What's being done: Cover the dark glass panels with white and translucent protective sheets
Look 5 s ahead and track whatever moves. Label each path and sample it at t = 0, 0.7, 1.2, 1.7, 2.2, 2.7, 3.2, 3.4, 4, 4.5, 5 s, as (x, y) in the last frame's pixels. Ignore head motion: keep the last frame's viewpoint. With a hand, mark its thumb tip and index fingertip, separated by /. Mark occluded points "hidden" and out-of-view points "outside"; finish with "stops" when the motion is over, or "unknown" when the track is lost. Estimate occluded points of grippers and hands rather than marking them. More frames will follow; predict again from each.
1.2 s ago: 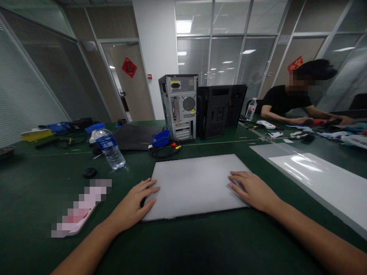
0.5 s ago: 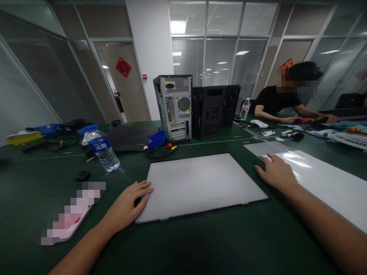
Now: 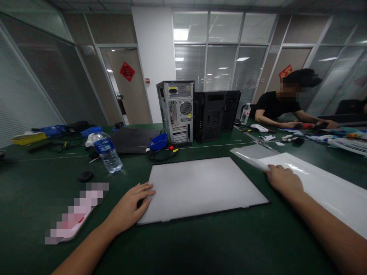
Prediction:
opaque white sheet: (324, 187) (324, 187) (324, 187) (324, 187) (324, 187) (305, 179) (262, 178) (240, 177) (216, 184) (196, 182) (181, 166)
glossy translucent sheet: (295, 174) (209, 182) (200, 184) (196, 184) (197, 184) (192, 185) (192, 185) (192, 185) (192, 185) hidden hidden
left hand: (151, 199)/(157, 191) (148, 194)/(152, 182) stops
right hand: (267, 170)/(270, 168) (217, 202)/(208, 187) (223, 188)/(218, 181) (220, 195)/(215, 187) (233, 179)/(228, 171) (265, 171)/(270, 174) (229, 184)/(224, 182) (230, 184)/(223, 178) (241, 174)/(241, 169) (235, 179)/(239, 174) (228, 183)/(234, 176)

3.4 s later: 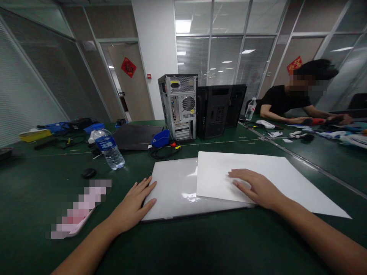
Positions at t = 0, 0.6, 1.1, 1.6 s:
opaque white sheet: (255, 180) (222, 183) (200, 181) (185, 165)
right hand: (236, 183)/(228, 177) (247, 172)/(247, 167) (241, 177)/(244, 172) (233, 181)/(239, 174)

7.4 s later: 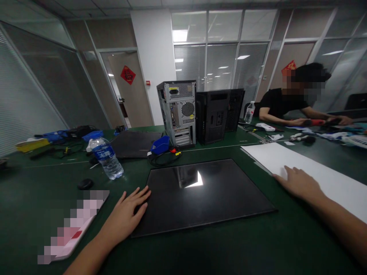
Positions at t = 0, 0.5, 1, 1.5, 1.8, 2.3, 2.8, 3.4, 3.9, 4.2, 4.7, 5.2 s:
opaque white sheet: (310, 176) (285, 176) (212, 185) (194, 192) stops
glossy translucent sheet: hidden (317, 183) (317, 183) (317, 183) (315, 184) (302, 176) (219, 185) (207, 188) (197, 191) stops
right hand: (275, 171)/(284, 168) (265, 175)/(262, 170) (233, 212)/(221, 207) (240, 191)/(232, 176) (272, 175)/(282, 174) (277, 173)/(279, 168) (235, 203)/(223, 185) (243, 189)/(238, 185) (237, 202)/(229, 189) (236, 201)/(227, 188) (274, 175)/(283, 176) (276, 172)/(278, 174)

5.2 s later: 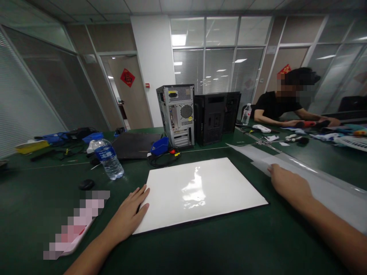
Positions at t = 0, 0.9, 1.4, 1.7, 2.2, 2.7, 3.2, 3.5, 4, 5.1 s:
matte translucent sheet: (295, 181) (206, 187) (198, 192) (194, 191) (194, 187) (192, 190) stops
glossy translucent sheet: (327, 177) (327, 177) (327, 177) (327, 177) (327, 177) (313, 185) (307, 188) (264, 183) (238, 182) (199, 191)
right hand: (269, 170)/(272, 172) (239, 183)/(236, 174) (238, 185)/(238, 180) (234, 187)/(234, 182) (232, 191)/(231, 182) unknown

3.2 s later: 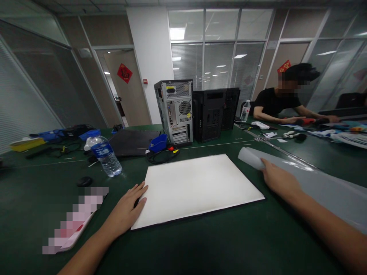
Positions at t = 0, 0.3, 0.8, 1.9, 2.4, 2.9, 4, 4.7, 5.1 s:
glossy translucent sheet: (304, 183) (263, 179) (237, 179) (198, 187) (193, 187) stops
right hand: (262, 169)/(262, 160) (232, 185)/(226, 171) (237, 186)/(228, 179) (237, 180)/(235, 175) (234, 190)/(227, 181) (235, 193)/(226, 182) (237, 196)/(228, 177) (239, 204)/(227, 179) (240, 205)/(227, 179)

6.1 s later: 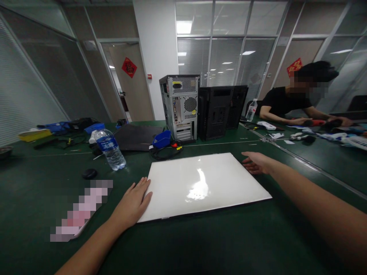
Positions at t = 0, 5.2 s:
left hand: (151, 193)/(151, 181) (161, 200)/(167, 185)
right hand: (241, 153)/(243, 161) (264, 166)/(256, 159)

